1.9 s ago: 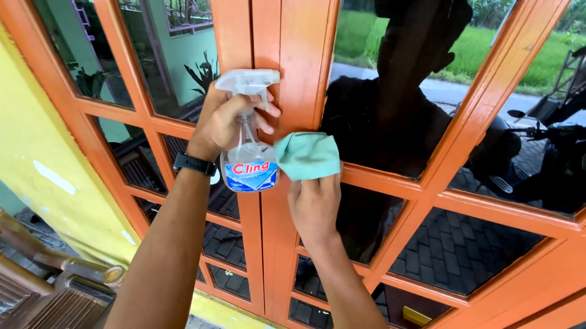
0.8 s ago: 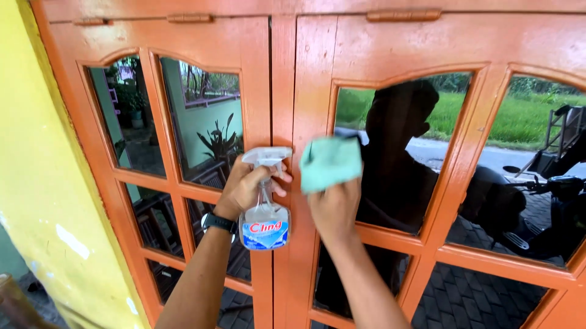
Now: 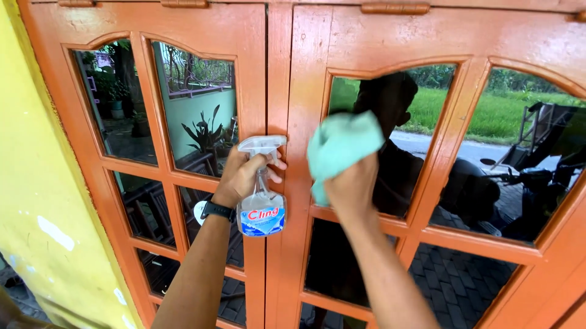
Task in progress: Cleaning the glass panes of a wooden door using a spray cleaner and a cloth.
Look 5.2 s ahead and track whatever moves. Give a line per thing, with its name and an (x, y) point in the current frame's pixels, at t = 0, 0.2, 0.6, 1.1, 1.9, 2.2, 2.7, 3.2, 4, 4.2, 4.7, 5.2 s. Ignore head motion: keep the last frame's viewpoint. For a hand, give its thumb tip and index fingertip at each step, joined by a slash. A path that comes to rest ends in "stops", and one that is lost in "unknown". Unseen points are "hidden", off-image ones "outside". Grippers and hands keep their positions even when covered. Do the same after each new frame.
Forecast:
mint green cloth: (341, 149) (333, 69) (316, 190) (324, 84) (336, 85) (309, 126) (314, 175) (314, 201) (313, 208) (333, 186) (319, 118) (317, 204)
left hand: (264, 158)/(281, 143) (264, 157)/(283, 142) (268, 161)/(286, 144) (268, 159)/(287, 141) (264, 157)/(281, 139) (266, 156)/(278, 147) (265, 157)/(276, 146) (261, 158)/(277, 142) (264, 158)/(278, 144) (267, 160)/(280, 146) (272, 159)/(284, 148) (277, 162)/(292, 146)
right hand: (318, 148)/(321, 144) (320, 83)/(327, 65) (306, 198)/(310, 184) (298, 96)/(311, 71) (303, 94)/(313, 69) (288, 142)/(301, 110) (291, 183)/(294, 165) (292, 197)/(300, 183) (292, 203)/(301, 202) (308, 181)/(321, 182) (294, 132)/(304, 107) (296, 206)/(314, 188)

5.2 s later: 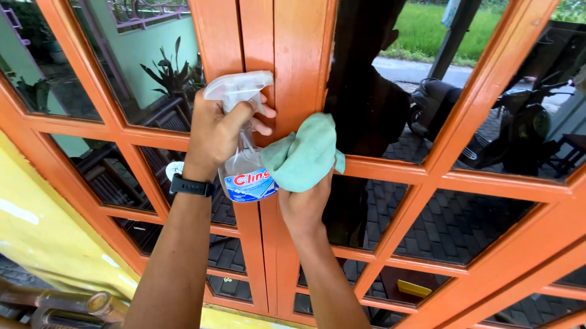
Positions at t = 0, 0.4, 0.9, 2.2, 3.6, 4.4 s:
clear Cling spray bottle: (245, 152) (245, 149) (243, 151) (234, 150) (236, 153) (253, 124)
mint green cloth: (305, 154) (304, 149) (303, 94) (281, 29) (295, 143) (366, 114)
left hand: (248, 104)/(267, 80) (250, 101)/(267, 79) (241, 103)/(258, 80) (232, 98)/(247, 87) (241, 103)/(255, 84) (298, 65)/(303, 21)
right hand: (279, 157)/(300, 135) (280, 136)/(291, 124) (273, 110)/(292, 73) (252, 57)/outside (264, 147)/(275, 125) (341, 125)/(349, 100)

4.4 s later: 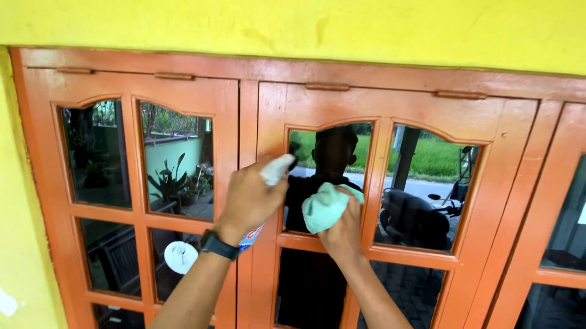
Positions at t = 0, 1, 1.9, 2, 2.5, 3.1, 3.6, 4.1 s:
clear Cling spray bottle: (257, 208) (317, 165) (253, 188) (250, 185) (247, 184) (253, 184) (248, 181) (252, 182)
mint green cloth: (328, 207) (360, 208) (301, 154) (303, 154) (305, 151) (326, 150) (372, 139) (337, 143)
left hand: (284, 177)/(287, 157) (361, 145)/(357, 138) (265, 147)/(261, 146) (260, 145)/(261, 140) (257, 142)/(267, 127) stops
right hand: (313, 214)/(316, 198) (344, 222)/(356, 195) (299, 167)/(297, 149) (304, 170)/(299, 149) (306, 160)/(300, 144) (321, 155)/(324, 145) (372, 145)/(374, 135) (338, 150)/(338, 142)

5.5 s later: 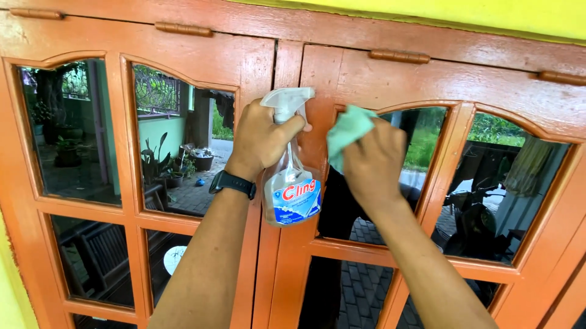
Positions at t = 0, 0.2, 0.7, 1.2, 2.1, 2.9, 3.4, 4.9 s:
mint green cloth: (348, 135) (361, 131) (370, 135) (377, 134) (416, 122) (395, 132) (376, 140) (384, 116)
right hand: (349, 144)/(345, 137) (358, 138)/(358, 129) (374, 145)/(374, 134) (374, 140)/(371, 124) (406, 130)/(413, 119) (396, 134)/(399, 129) (356, 147)/(360, 127) (394, 126)/(393, 124)

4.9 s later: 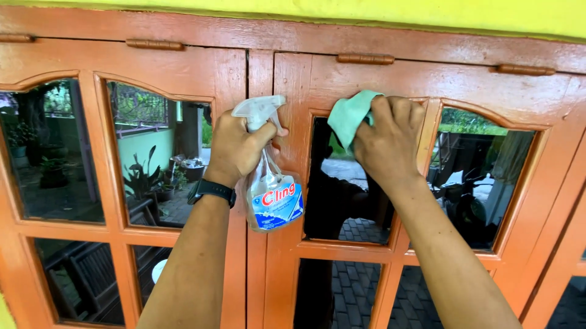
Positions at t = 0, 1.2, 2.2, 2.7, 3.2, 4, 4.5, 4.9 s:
mint green cloth: (352, 118) (375, 102) (387, 165) (364, 151) (385, 129) (317, 151) (393, 144) (355, 137)
right hand: (361, 126)/(361, 125) (377, 117)/(376, 111) (371, 192)/(387, 168) (352, 163)/(368, 140) (348, 139)/(379, 110) (304, 153)/(310, 132) (398, 136)/(410, 125) (336, 142)/(345, 133)

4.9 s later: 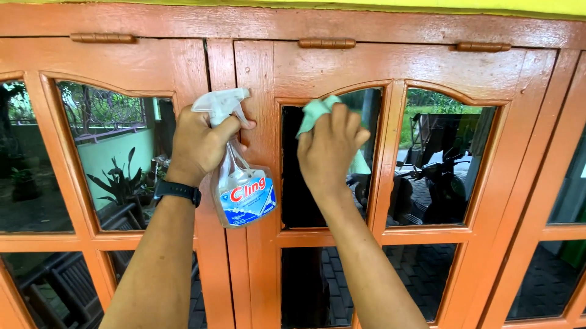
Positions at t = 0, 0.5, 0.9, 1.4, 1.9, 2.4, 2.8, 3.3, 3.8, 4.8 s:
mint green cloth: (325, 126) (329, 135) (360, 129) (295, 161) (327, 142) (350, 137) (320, 137) (359, 133) (364, 167) (296, 126)
right hand: (307, 132)/(315, 123) (325, 129)/(332, 119) (355, 121)/(365, 113) (294, 156)/(293, 143) (333, 128)/(331, 121) (355, 119)/(356, 113) (314, 127)/(317, 122) (362, 113)/(370, 102) (369, 146)/(378, 140) (298, 131)/(297, 121)

